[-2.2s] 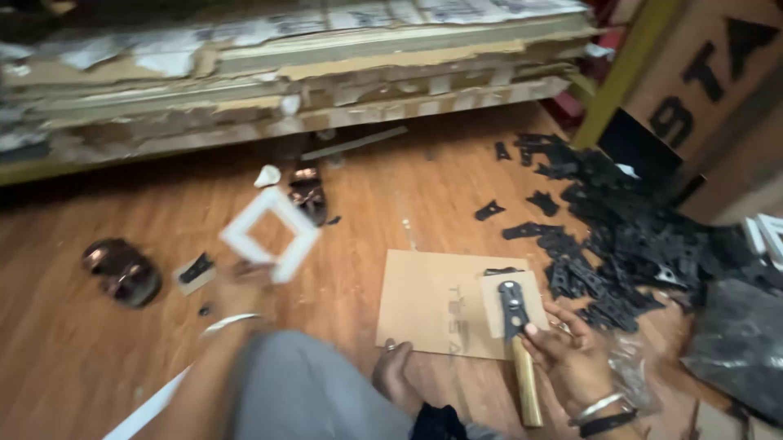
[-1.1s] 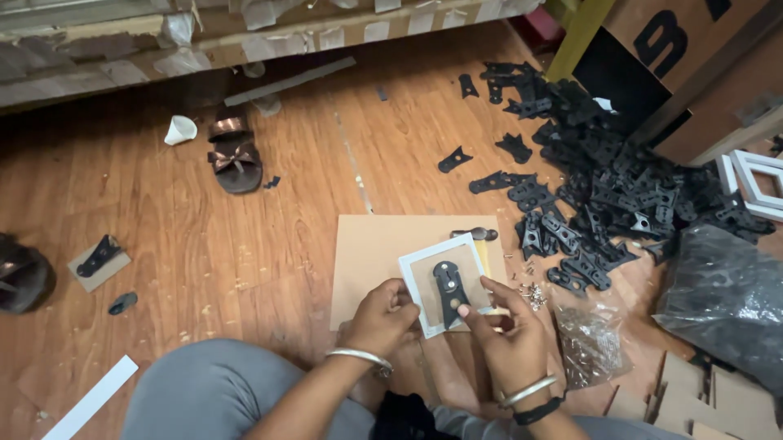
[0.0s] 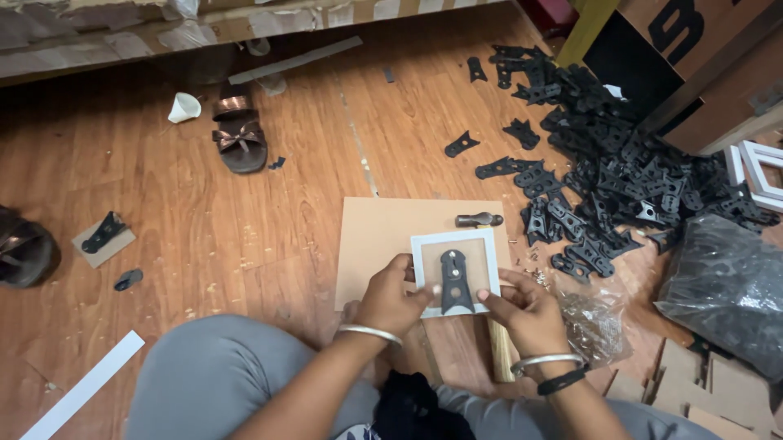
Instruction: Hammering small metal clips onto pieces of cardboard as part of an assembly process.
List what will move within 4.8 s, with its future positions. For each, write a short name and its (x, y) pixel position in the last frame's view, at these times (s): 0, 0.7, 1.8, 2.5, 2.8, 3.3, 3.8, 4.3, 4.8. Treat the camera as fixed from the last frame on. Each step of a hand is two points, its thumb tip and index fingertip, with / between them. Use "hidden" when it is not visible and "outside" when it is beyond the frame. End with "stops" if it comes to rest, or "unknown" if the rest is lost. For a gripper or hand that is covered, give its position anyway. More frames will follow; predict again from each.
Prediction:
white square picture frame: (455, 274) (447, 265) (441, 250) (463, 266) (434, 277) (431, 265) (429, 268) (441, 264) (436, 268)
cardboard backing with attached black clip: (455, 277) (448, 269) (442, 253) (460, 273) (430, 286) (424, 278) (421, 284) (432, 278) (428, 281)
left hand: (432, 286)/(421, 267) (433, 284)/(413, 262) (426, 260)/(413, 245) (438, 283)/(431, 255) (395, 277)/(401, 266) (396, 273)/(398, 264) (385, 268)/(391, 251) (394, 282)/(381, 267) (399, 275)/(398, 263)
right hand: (484, 295)/(494, 273) (479, 293)/(491, 270) (508, 286)/(525, 248) (476, 295)/(485, 261) (438, 289)/(464, 286) (428, 285)/(435, 286) (439, 297)/(447, 290) (458, 300)/(463, 292) (440, 287)/(443, 286)

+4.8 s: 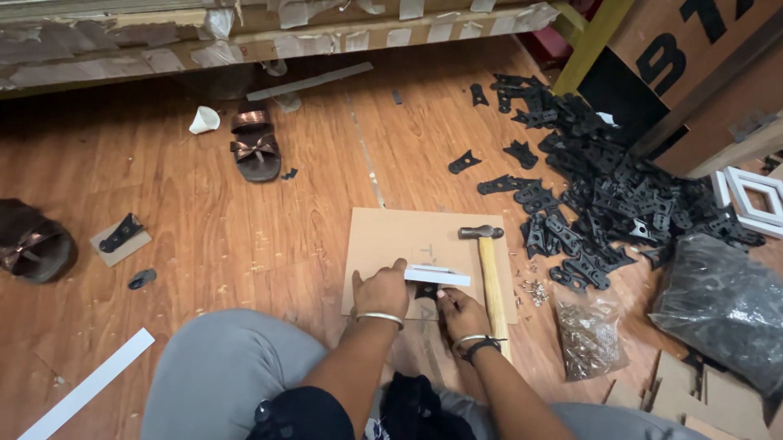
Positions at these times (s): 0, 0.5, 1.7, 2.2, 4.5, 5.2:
white square picture frame: (437, 276) (443, 274) (473, 269) (455, 266) hidden hidden
cardboard backing with attached black clip: (428, 288) (446, 276) (470, 268) (471, 262) (241, 293) (241, 293)
left hand: (402, 280)/(401, 269) (425, 269)/(421, 273) (444, 257)/(454, 258) (456, 281)/(454, 254) (289, 173)/(287, 173) (390, 237)/(378, 236)
right hand: (440, 293)/(443, 293) (488, 262)/(473, 268) (512, 271)/(494, 260) (470, 292)/(490, 247) (708, 363)/(723, 375) (476, 265)/(471, 263)

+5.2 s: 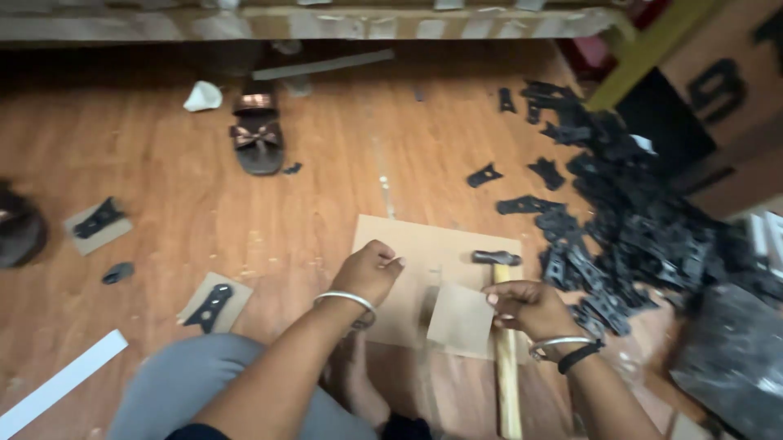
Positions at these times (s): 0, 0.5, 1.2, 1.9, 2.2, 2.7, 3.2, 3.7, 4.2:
small cardboard square: (461, 320) (442, 292) (442, 292) (442, 292) (447, 299) stops
black clip: hidden (590, 273) (492, 270) (445, 301) stops
left hand: (402, 263)/(389, 258) (397, 278)/(398, 268) (426, 321)/(428, 277) (429, 323)/(429, 276) (448, 298)/(427, 272) (427, 288)/(401, 277) (430, 295)/(405, 284) (428, 296)/(406, 284) (440, 294)/(414, 287)
right hand: (494, 303)/(488, 299) (581, 283)/(595, 272) (505, 292)/(504, 284) (460, 312)/(461, 316) (457, 315)/(458, 318) (455, 314)/(456, 317) stops

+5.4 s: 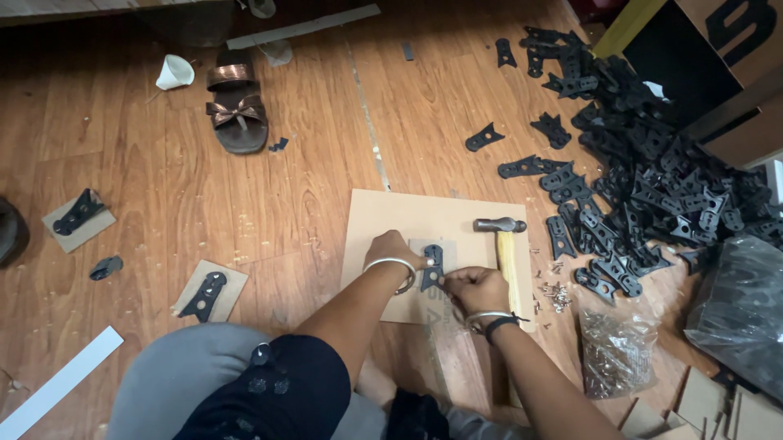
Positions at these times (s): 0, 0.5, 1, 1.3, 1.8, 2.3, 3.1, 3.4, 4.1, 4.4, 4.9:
right hand: (442, 282)/(447, 285) (442, 280)/(447, 284) (444, 279)/(447, 283) (445, 279)/(446, 281) (443, 279)/(445, 281) (564, 274)/(566, 270) (538, 280)/(551, 279) (509, 261)/(510, 260) (440, 245)/(437, 245) (436, 245)/(435, 248) (431, 246)/(437, 251)

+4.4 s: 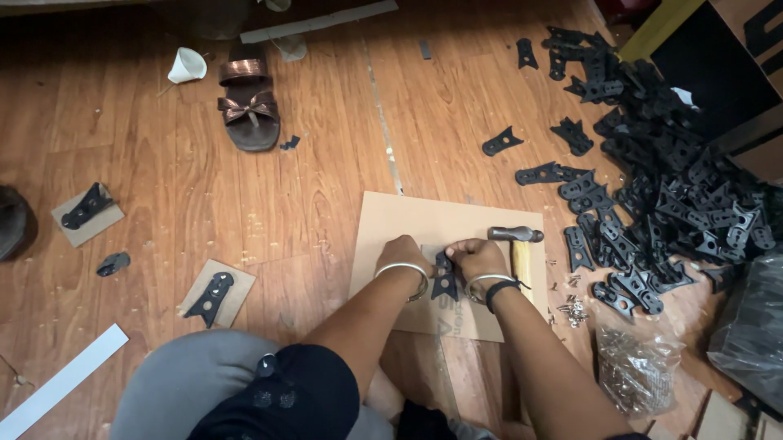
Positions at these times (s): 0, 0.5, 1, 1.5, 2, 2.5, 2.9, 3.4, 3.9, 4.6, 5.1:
wooden-handled hammer: (522, 293) (522, 293) (522, 293) (527, 319) (526, 252) (503, 272) (503, 271) (521, 245) (514, 268) (507, 299) (507, 299)
left hand: (438, 275)/(412, 263) (432, 274)/(412, 261) (425, 267)/(413, 255) (442, 270)/(417, 258) (441, 268)/(415, 247) (438, 262)/(412, 245) (435, 264)/(414, 246) (437, 262)/(412, 245) (439, 265)/(412, 248) (439, 296)/(409, 249) (445, 290)/(410, 252)
right hand: (448, 251)/(446, 253) (443, 251)/(449, 256) (447, 247)/(455, 250) (507, 342)/(536, 347) (523, 311)/(525, 298) (516, 319)/(522, 306) (517, 316)/(529, 306) (521, 309)/(528, 293) (509, 313)/(519, 297) (570, 266)/(579, 270) (582, 257)/(584, 258)

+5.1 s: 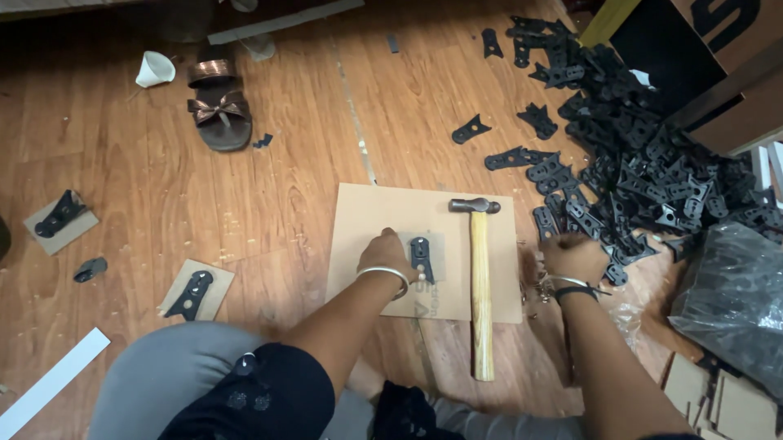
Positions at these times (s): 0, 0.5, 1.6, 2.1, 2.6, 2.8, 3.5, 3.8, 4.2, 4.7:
wooden-handled hammer: (481, 286) (481, 286) (481, 286) (481, 286) (498, 276) (543, 219) (495, 246) (482, 266) (464, 279) (471, 257)
small metal rivet: hidden (441, 254) (425, 247) (421, 241) stops
left hand: (423, 279)/(388, 244) (417, 278)/(390, 246) (414, 276)/(392, 245) (411, 273)/(392, 244) (415, 278)/(390, 247) (411, 276)/(389, 246) (413, 275)/(387, 237) (411, 276)/(376, 223) (409, 277)/(368, 213) (404, 279)/(365, 215)
right hand: (554, 241)/(557, 242) (444, 255)/(443, 251) (431, 254)/(429, 252) (435, 248)/(439, 249) (484, 283)/(484, 285) (517, 277)/(517, 268) (504, 290)/(517, 280) (509, 299)/(521, 287) (504, 292)/(510, 278) (495, 293)/(501, 286)

